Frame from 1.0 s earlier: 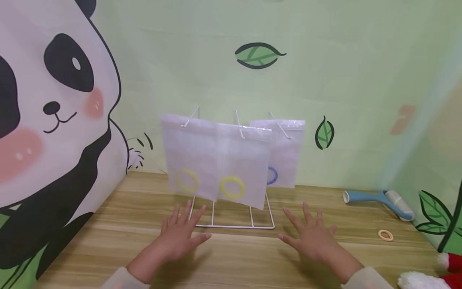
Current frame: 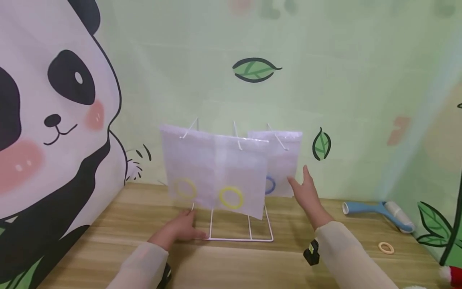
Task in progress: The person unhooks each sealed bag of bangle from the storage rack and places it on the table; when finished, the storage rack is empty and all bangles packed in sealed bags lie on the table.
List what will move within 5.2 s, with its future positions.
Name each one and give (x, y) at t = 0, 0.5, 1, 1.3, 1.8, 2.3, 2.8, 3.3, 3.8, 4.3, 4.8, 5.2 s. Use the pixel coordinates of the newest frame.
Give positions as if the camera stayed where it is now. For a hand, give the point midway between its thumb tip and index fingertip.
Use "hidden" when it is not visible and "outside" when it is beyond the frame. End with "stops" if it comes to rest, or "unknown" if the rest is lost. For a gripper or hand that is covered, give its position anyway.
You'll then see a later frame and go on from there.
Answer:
sealed bag with blue bangle: (279, 165) (278, 167) (279, 170) (281, 173) (282, 187) (285, 191) (286, 190) (294, 205) (308, 214) (311, 217) (306, 216) (298, 213)
right hand: (291, 169) (287, 170) (286, 182) (288, 190) (290, 207) (303, 211) (312, 211) (321, 214) (330, 210) (334, 220) unknown

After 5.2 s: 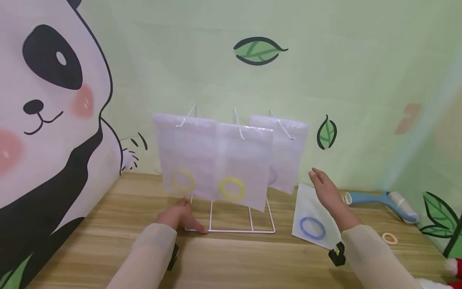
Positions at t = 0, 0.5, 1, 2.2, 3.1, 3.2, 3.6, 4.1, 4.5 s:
sealed bag with purple bangle: (282, 154) (282, 156) (284, 159) (292, 178) (305, 191) (307, 192) (318, 198) (343, 242) (364, 256)
right hand: (302, 168) (291, 156) (288, 166) (296, 185) (312, 192) (314, 192) (326, 196) (351, 233) (378, 249)

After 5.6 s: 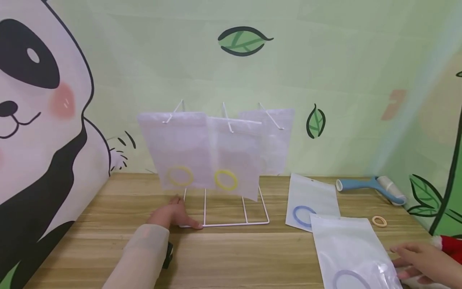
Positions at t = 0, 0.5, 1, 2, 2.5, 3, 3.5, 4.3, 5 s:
sealed bag with white bangle: (273, 143) (273, 143) (273, 143) (272, 150) (273, 157) (278, 167) (278, 209) (248, 250) (299, 256)

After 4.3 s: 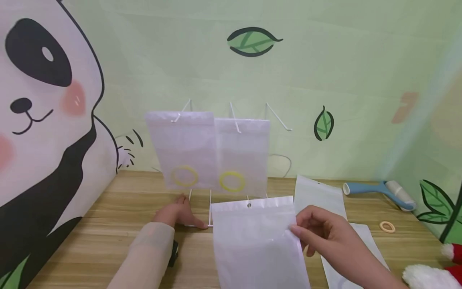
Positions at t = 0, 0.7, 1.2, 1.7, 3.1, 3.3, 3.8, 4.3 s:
sealed bag with white bangle: (258, 253) (307, 260) (300, 260) stops
sealed bag with bright yellow bangle: (242, 157) (242, 157) (242, 157) (242, 157) (247, 173) (247, 178) (249, 191) (253, 248)
right hand: (287, 222) (319, 230) (315, 227) (275, 185) (262, 190) (263, 196) (261, 209) (255, 240)

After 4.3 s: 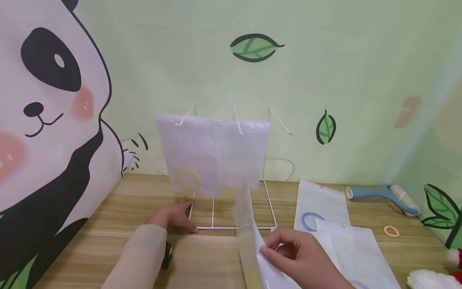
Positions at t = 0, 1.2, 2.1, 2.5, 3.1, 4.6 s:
sealed bag with bright yellow bangle: (254, 249) (257, 270) (249, 265) stops
sealed bag with pale pink bangle: (242, 155) (242, 155) (242, 155) (242, 155) (243, 164) (244, 193)
right hand: (257, 242) (289, 286) (268, 181) (259, 164) (253, 179) (250, 213)

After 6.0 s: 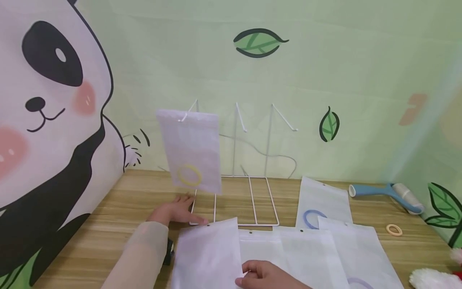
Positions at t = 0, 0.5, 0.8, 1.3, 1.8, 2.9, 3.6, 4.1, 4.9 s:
sealed bag with pale yellow bangle: (191, 152) (191, 152) (191, 152) (191, 152) (191, 152) (191, 151) (181, 156) (178, 163) (167, 165)
left hand: (201, 203) (200, 207) (200, 207) (199, 206) (197, 194) (166, 143) (163, 148) (159, 152) (139, 155)
right hand: (234, 269) (246, 245) (264, 214) (269, 216) (268, 213) stops

